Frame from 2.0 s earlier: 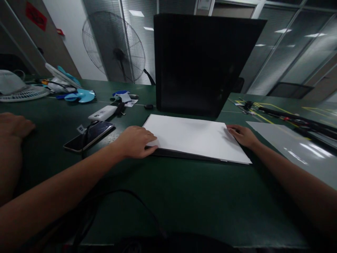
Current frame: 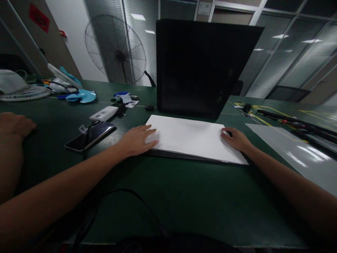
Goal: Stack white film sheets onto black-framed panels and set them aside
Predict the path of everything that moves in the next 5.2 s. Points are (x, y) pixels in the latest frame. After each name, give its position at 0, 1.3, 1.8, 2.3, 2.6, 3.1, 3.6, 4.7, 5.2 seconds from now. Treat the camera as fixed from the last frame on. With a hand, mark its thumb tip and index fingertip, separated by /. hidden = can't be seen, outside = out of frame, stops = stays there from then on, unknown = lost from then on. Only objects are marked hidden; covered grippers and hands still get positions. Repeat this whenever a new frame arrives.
right hand: (222, 134)/(221, 130) (222, 134)/(221, 131) (222, 134)/(221, 131) (222, 134)/(221, 131) (220, 135)/(218, 129) (226, 166)/(207, 140) (225, 163)/(208, 141) (223, 133)/(221, 129) (225, 134)/(224, 130)

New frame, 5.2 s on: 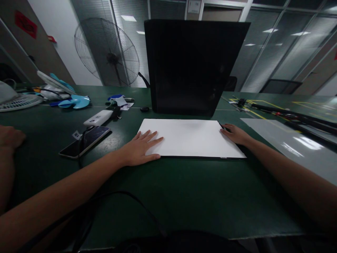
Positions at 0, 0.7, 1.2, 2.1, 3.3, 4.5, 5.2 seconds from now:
clear glossy sheet: (291, 142) (291, 142) (292, 142) (280, 141) (281, 141) (214, 138) (209, 138)
right hand: (220, 130)/(220, 126) (228, 127)/(231, 123) (251, 129)/(254, 130) (239, 128)/(242, 126) (241, 117)/(243, 114) (194, 157)/(186, 150) (198, 146)/(191, 140)

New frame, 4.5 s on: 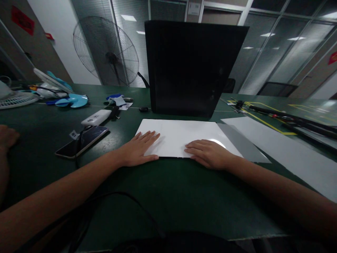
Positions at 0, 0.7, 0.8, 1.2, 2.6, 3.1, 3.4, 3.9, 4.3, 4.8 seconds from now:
clear glossy sheet: (213, 140) (208, 140) (208, 139) (205, 139) (185, 138) (182, 138) stops
right hand: (193, 158)/(185, 151) (197, 147)/(190, 141) (200, 141)/(197, 140) (198, 144)/(196, 144) (202, 137)/(201, 137) (200, 140)/(198, 137) (199, 139)/(197, 137) (199, 140)/(197, 137) (199, 140)/(197, 137) (208, 130)/(206, 128)

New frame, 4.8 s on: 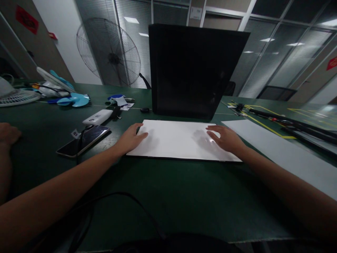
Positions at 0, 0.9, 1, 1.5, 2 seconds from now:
translucent white film sheet: (275, 150) (276, 148) (276, 148) (262, 146) (235, 146)
left hand: (147, 133)/(145, 126) (157, 150)/(157, 137) stops

